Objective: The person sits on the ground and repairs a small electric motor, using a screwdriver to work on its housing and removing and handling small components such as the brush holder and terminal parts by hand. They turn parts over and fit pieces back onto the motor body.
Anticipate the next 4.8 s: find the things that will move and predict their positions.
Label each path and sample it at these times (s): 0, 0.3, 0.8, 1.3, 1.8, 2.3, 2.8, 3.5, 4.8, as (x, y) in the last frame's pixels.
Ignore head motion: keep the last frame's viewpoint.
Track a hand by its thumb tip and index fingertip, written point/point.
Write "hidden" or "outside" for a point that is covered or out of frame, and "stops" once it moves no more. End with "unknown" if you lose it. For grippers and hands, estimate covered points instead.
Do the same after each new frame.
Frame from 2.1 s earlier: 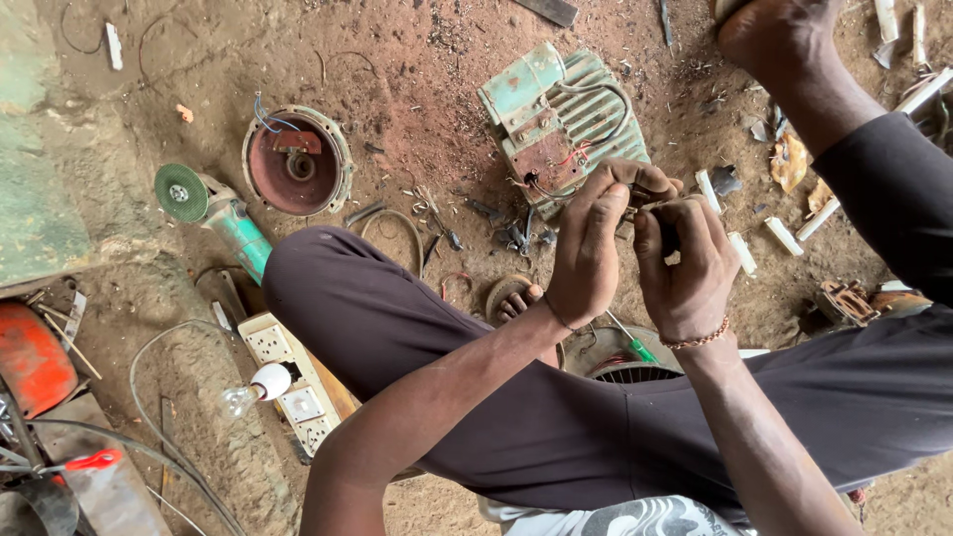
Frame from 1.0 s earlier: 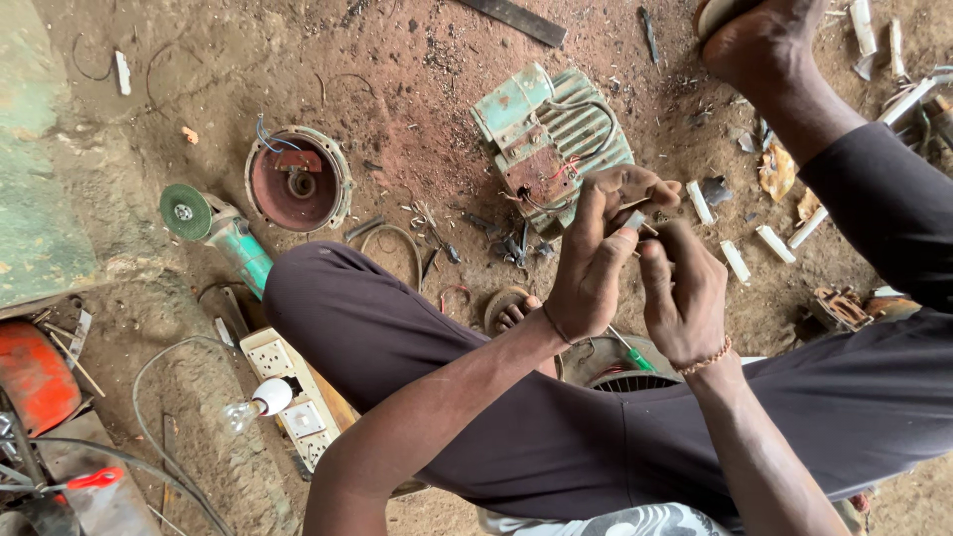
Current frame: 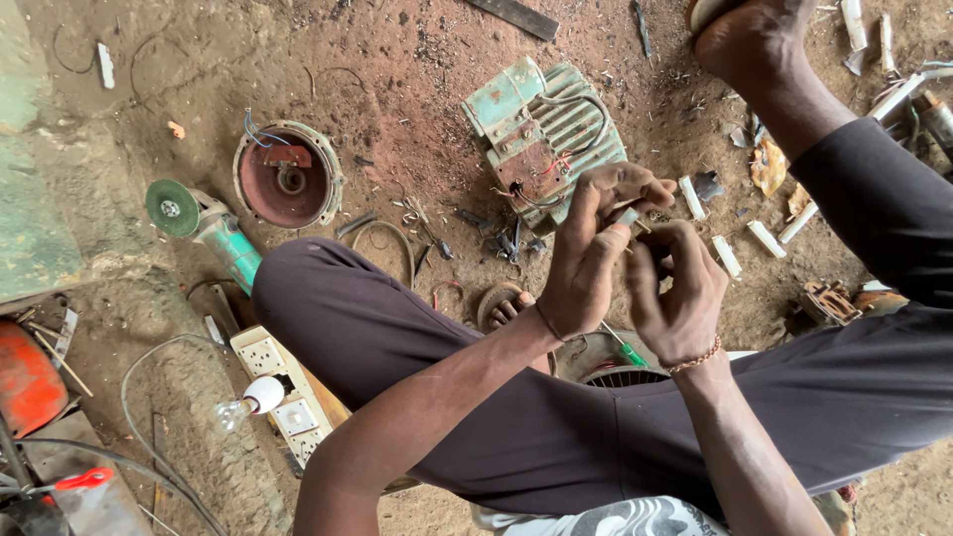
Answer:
black terminal block with brass studs: (624, 217) (624, 219) (610, 221) (588, 220) (572, 215) (570, 214) (515, 200) (561, 207) (602, 213)
left hand: (621, 221)/(641, 184) (617, 224)/(644, 180) (595, 195)/(632, 186) (575, 192)/(606, 178) (557, 185)/(592, 170) (551, 182)/(581, 173) (492, 169)/(520, 153) (533, 160)/(578, 160) (578, 177)/(619, 177)
right hand: (633, 244)/(644, 245) (630, 247)/(636, 246) (622, 262)/(644, 227) (592, 272)/(610, 261) (600, 276)/(608, 262) (598, 291)/(610, 245) (726, 183)/(725, 179) (667, 209)/(675, 205) (610, 251)/(618, 227)

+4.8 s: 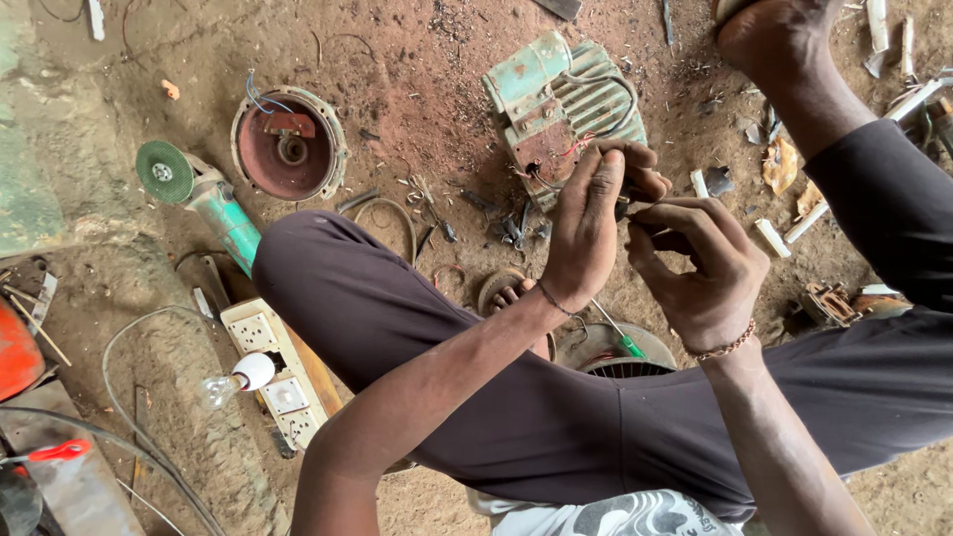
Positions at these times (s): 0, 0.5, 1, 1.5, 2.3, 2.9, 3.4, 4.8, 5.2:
black terminal block with brass studs: (627, 195) (623, 201) (624, 210) (624, 215) (631, 225) (633, 224) (644, 208) (613, 167) (645, 213)
left hand: (606, 156)/(647, 158) (603, 159)/(644, 161) (602, 158)/(643, 158) (605, 163)/(646, 165) (615, 177)/(653, 191) (619, 182)/(657, 187) (623, 165)/(657, 174) (604, 155)/(635, 136) (629, 190)/(662, 153)
right hand: (632, 234)/(643, 209) (640, 231)/(648, 212) (654, 239)/(655, 218) (648, 242)/(661, 232) (643, 250)/(656, 241) (643, 247)/(662, 234) (641, 216)/(658, 214) unknown

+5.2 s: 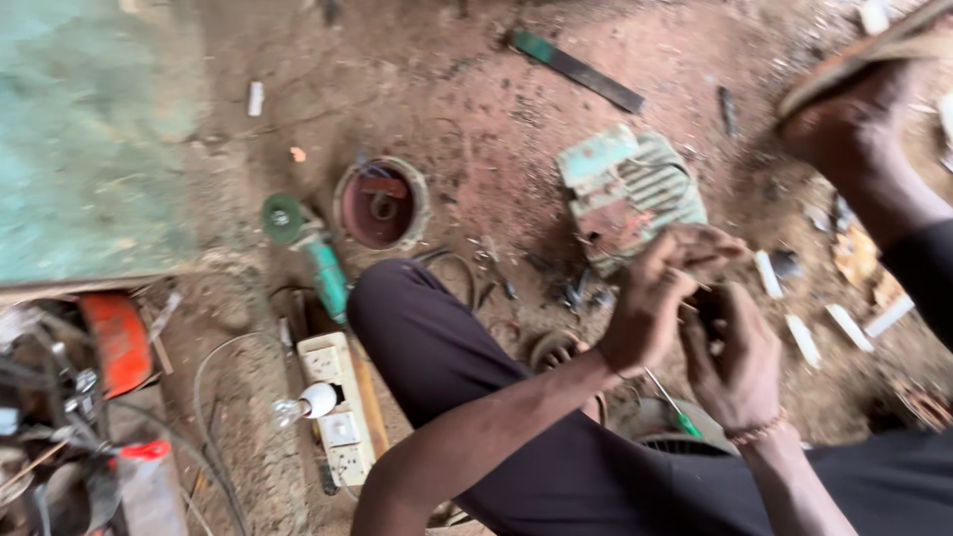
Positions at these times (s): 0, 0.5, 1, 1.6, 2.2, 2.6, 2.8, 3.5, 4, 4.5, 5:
black terminal block with brass studs: (704, 299) (698, 336) (663, 264) (665, 267) (664, 266) (682, 270) (688, 275) (719, 285) (720, 285) (724, 296) (686, 269)
left hand: (688, 277)/(721, 245) (700, 295)/(739, 269) (654, 218)/(702, 227) (656, 219)/(701, 228) (644, 215)/(700, 230) (656, 226)/(714, 249) (664, 236)/(713, 249) (779, 298)/(781, 273) (781, 295)/(782, 272) (771, 304)/(772, 284) (685, 231)/(696, 246)
right hand: (696, 314)/(701, 304) (705, 324)/(691, 339) (733, 280)/(744, 269) (728, 280)/(736, 275) (735, 281)/(738, 272) (741, 306)/(739, 292) (726, 308)/(721, 288) (799, 291)/(794, 268) (806, 293)/(797, 275) (799, 295)/(794, 277) (866, 349)/(861, 332)

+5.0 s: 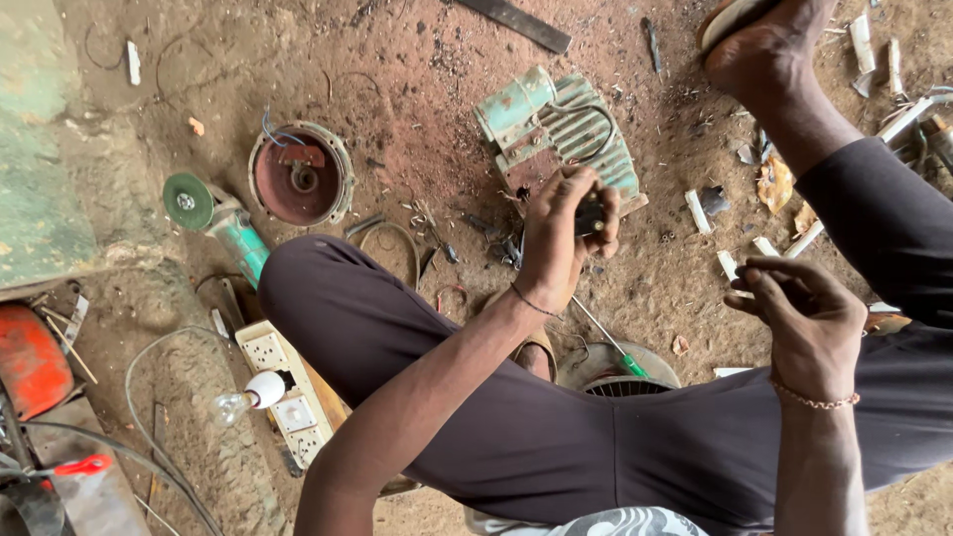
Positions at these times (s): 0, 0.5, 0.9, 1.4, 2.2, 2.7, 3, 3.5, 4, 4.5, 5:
black terminal block with brass studs: (590, 213) (604, 230) (627, 255) (629, 262) (614, 249) (634, 282) (641, 285) (639, 284) (633, 268) (625, 268) (618, 250)
left hand: (585, 173)/(598, 188) (609, 192)/(619, 203) (632, 211)/(644, 227) (630, 214)/(637, 221) (643, 219)/(644, 228) (628, 229)/(637, 244) (635, 234)/(639, 252) (629, 233)/(635, 251) (618, 232)/(629, 249) (612, 230)/(627, 245) (608, 209)/(622, 231)
right hand: (759, 272)/(756, 257) (697, 283)/(698, 265) (646, 248)/(652, 228) (645, 258)/(648, 240) (648, 264)/(651, 244) (661, 273)/(652, 261) (661, 275)/(654, 266) (675, 271)/(663, 263) (644, 283)/(651, 272) (643, 285)/(647, 268) (632, 263)/(628, 244)

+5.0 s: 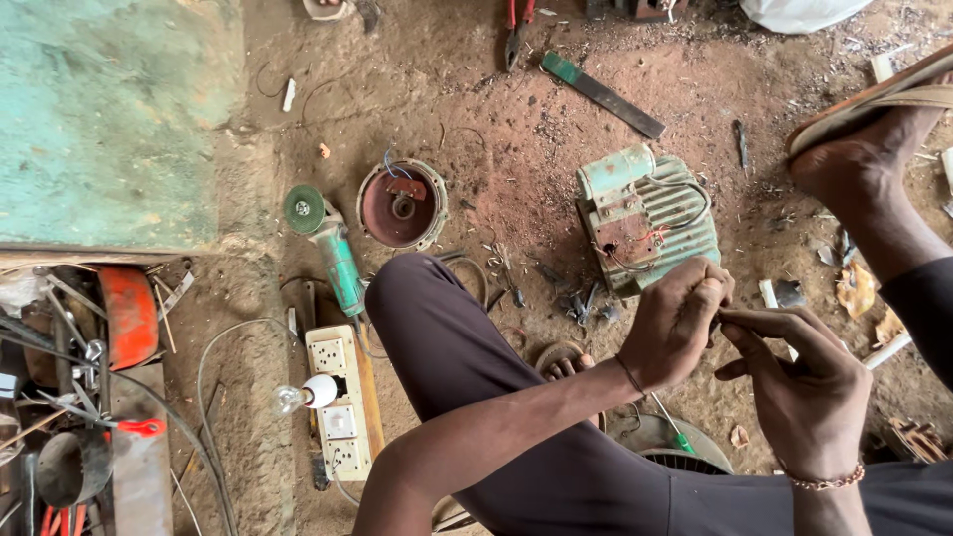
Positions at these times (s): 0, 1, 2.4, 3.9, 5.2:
black terminal block with brass studs: (716, 317) hidden (739, 384) hidden hidden
left hand: (715, 278)/(719, 302) (724, 283)/(725, 295) (755, 346)/(756, 354) (770, 346)/(751, 335) (780, 349)/(757, 335)
right hand: (730, 332)/(728, 313) (734, 323)/(731, 304) (772, 377)/(782, 351) (748, 362)/(762, 359) (754, 358)/(745, 365)

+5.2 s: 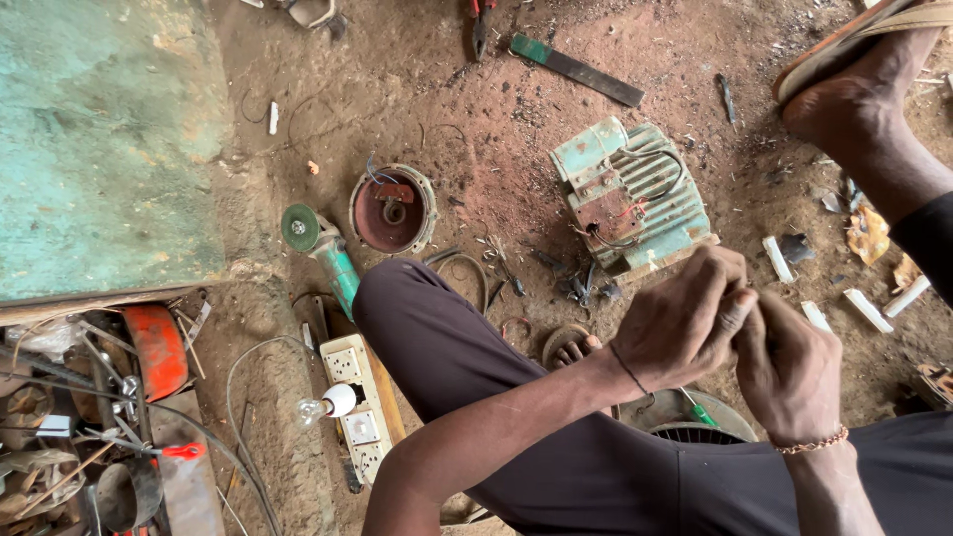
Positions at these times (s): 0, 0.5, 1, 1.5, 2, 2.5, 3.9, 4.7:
black terminal block with brass studs: hidden (692, 301) (668, 294) (668, 308) (700, 312) (701, 314) (701, 351) hidden
left hand: (757, 295)/(735, 284) (678, 255)/(700, 265) (640, 226)/(664, 250) (640, 247)/(671, 259) (689, 246)/(703, 257) (689, 245)/(700, 260) (714, 286)/(729, 327) (715, 277)/(724, 275)
right hand: (741, 309)/(736, 318) (776, 265)/(770, 262) (755, 279)/(754, 283) (756, 259)/(759, 252) (722, 316)/(724, 296) (720, 317)/(720, 294) (769, 351)/(767, 326) (719, 353)/(724, 328)

